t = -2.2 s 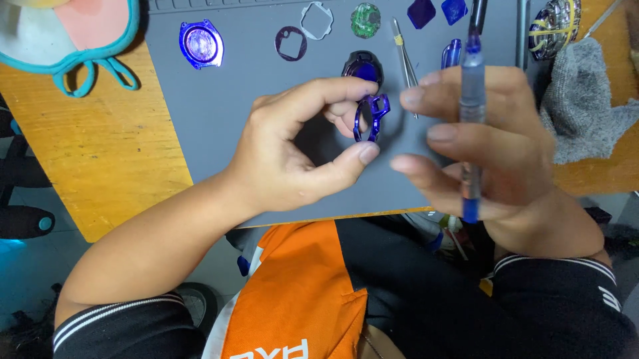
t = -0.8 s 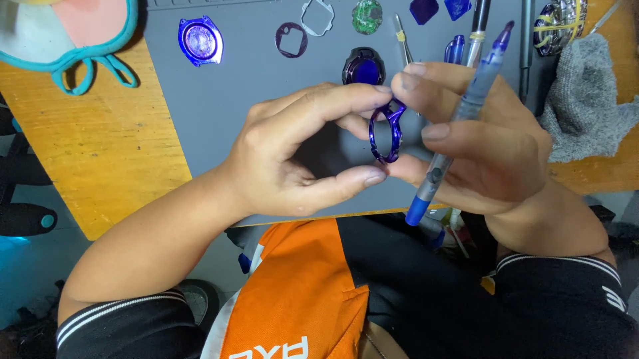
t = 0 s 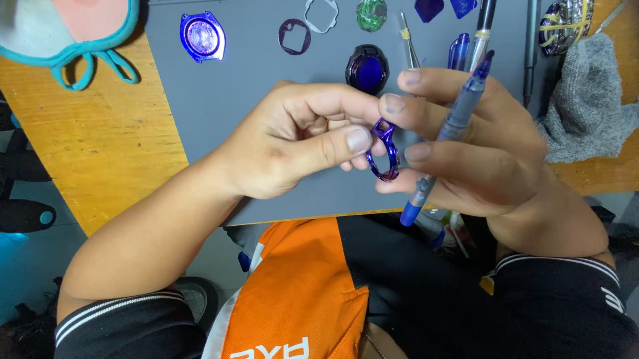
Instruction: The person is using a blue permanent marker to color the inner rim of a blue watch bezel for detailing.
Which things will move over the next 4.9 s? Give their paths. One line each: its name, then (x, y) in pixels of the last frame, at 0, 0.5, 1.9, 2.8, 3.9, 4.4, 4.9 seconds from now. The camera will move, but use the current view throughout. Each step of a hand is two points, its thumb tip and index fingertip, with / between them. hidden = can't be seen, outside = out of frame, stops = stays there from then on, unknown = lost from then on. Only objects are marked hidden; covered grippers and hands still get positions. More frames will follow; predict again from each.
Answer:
blue watch bezel: (382, 150) (384, 136) (385, 131) (384, 129) (382, 121) stops
blue permanent marker: (447, 138) (512, 142) (530, 206) (527, 209) (535, 215) (526, 213) (522, 209)
left hand: (364, 142)/(392, 119) (370, 140)/(385, 119) (369, 129)/(384, 110) (366, 127)/(379, 106) (365, 124)/(377, 105) (367, 121)/(379, 109) (365, 120)/(381, 109)
right hand: (388, 178)/(412, 146) (443, 194)/(474, 142) (484, 209)/(467, 170) (484, 220)/(463, 169) (472, 213)/(460, 170) (464, 213)/(457, 165) (461, 209)/(456, 158)

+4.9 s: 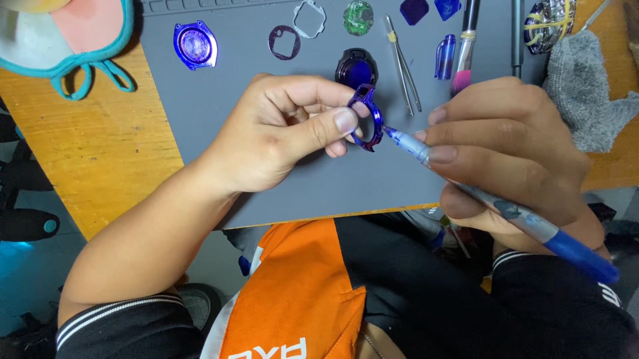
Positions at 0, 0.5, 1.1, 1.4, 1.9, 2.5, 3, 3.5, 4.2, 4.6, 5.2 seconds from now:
blue watch bezel: (365, 118) (367, 116) (370, 121) (370, 120) (367, 119) (361, 103) (358, 100) stops
blue permanent marker: (496, 201) (499, 201) (514, 182) (511, 185) (508, 183) (498, 191) (497, 191) (492, 191) (490, 194) (487, 200) (479, 200)
left hand: (350, 121)/(366, 111) (350, 120)/(365, 110) (353, 125)/(362, 105) (352, 125)/(363, 103) (351, 123)/(362, 105) (347, 108)/(360, 100) stops
right hand: (440, 203)/(434, 155) (443, 204)/(434, 154) (474, 194)/(450, 151) (469, 198)/(447, 152) (468, 192)/(444, 150) (447, 193)/(436, 148) (441, 194)/(433, 146) (436, 194)/(431, 146) (441, 196)/(431, 150) (431, 195)/(425, 151) (424, 197)/(418, 154)

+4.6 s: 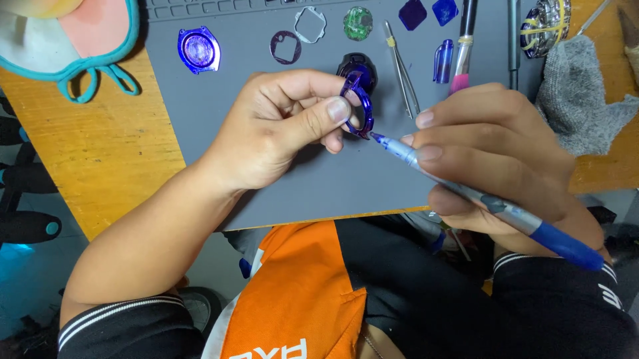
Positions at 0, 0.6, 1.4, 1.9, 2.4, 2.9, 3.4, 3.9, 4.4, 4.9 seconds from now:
blue watch bezel: (357, 106) (356, 102) (355, 104) (326, 87) (358, 154) (372, 126) (389, 134) (388, 140) (383, 133) (378, 140)
blue permanent marker: (482, 198) (474, 198) (481, 202) (489, 175) (413, 127) (420, 114) (452, 114) (452, 116) (439, 120) (442, 127)
left hand: (343, 109)/(360, 102) (342, 108)/(358, 99) (342, 107)/(358, 100) (324, 94)/(352, 80) (356, 149)/(382, 131) (359, 153)/(377, 77) (364, 160)/(367, 89) (372, 169)/(375, 94) (376, 170)/(376, 92) (372, 181)/(369, 99)
right hand: (428, 194)/(422, 152) (421, 196)/(415, 154) (422, 200)/(416, 155) (449, 169)/(437, 128) (353, 189)/(391, 137) (371, 136)/(400, 121) (370, 166)/(427, 112) (373, 176)/(430, 122) (374, 165)/(418, 119) (382, 193)/(419, 121)

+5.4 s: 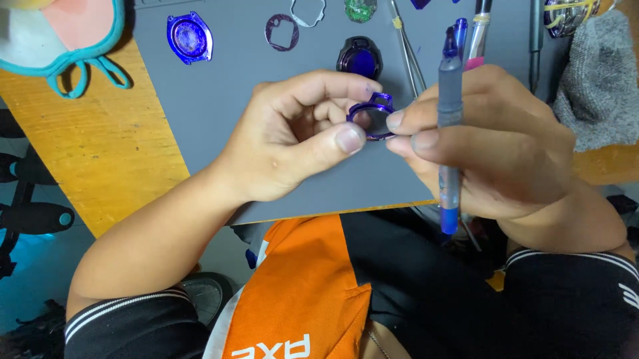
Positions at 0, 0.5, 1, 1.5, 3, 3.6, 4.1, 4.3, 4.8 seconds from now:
blue watch bezel: (372, 119) (378, 126) (362, 104) stops
blue permanent marker: (450, 132) (480, 99) (491, 187) (499, 176) (491, 181) (507, 180) (503, 178) (496, 184) (508, 179)
left hand: (359, 135)/(376, 91) (364, 141)/(375, 120) (361, 115)/(362, 98) (360, 119)/(363, 101) stops
right hand: (388, 131)/(418, 136) (426, 130)/(470, 81) (425, 175)/(438, 141) (432, 163)/(442, 130) (423, 170)/(437, 131) (434, 168)/(447, 125) (429, 169)/(444, 123) (432, 169)/(442, 132) (432, 165)/(449, 123)

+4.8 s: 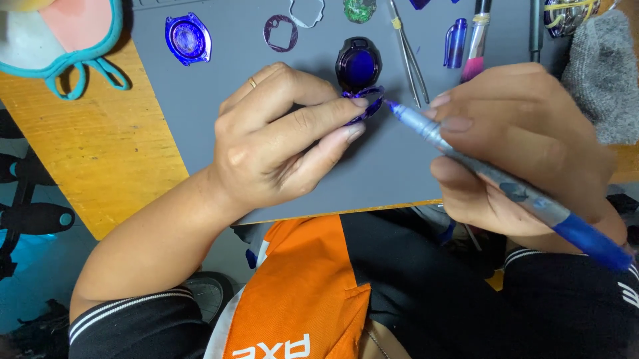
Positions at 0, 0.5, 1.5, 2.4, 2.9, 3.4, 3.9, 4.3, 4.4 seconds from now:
blue watch bezel: (362, 106) (364, 108) (348, 124) (352, 126) (353, 127) (354, 130) (357, 134) stops
blue permanent marker: (504, 182) (508, 180) (514, 167) (488, 185) (502, 182) (500, 170) (499, 177) (499, 172) (501, 178)
left hand: (357, 122)/(361, 104) (357, 123)/(361, 105) (335, 114)/(355, 105) (340, 117)/(359, 108) (339, 117)/(359, 109) (341, 118)/(362, 110) (344, 124)/(364, 113) stops
right hand: (429, 167)/(445, 126) (432, 172)/(447, 127) (466, 165)/(466, 131) (423, 177)/(430, 144) (434, 179)/(441, 143) (458, 185)/(447, 141) (459, 183)/(446, 146) (458, 186)/(444, 146) (464, 184)/(446, 148)

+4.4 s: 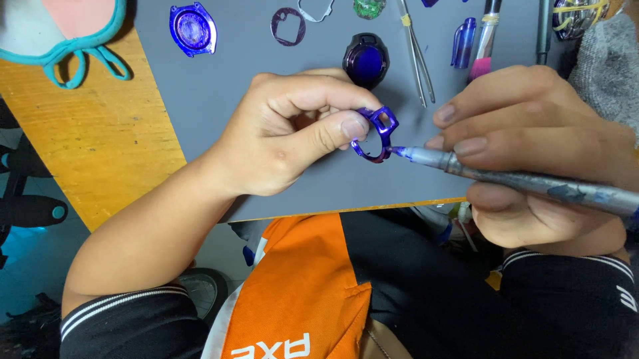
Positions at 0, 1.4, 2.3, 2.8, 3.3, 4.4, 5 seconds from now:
blue watch bezel: (374, 135) (370, 135) (367, 127) (365, 126) (366, 127) (363, 122) (363, 119)
blue permanent marker: (521, 181) (561, 194) (548, 238) (550, 235) (548, 238) (524, 223) (511, 220)
left hand: (362, 124)/(382, 114) (359, 123)/(379, 114) (354, 119)/(371, 114) (354, 119)/(372, 110) (352, 119)/(372, 111) (351, 112)/(370, 104) (351, 110)/(370, 101)
right hand: (482, 186)/(464, 149) (485, 197)/(465, 153) (480, 233)/(472, 180) (482, 233)/(473, 179) (482, 236)/(467, 182) (458, 209)/(455, 171) (436, 206)/(445, 169)

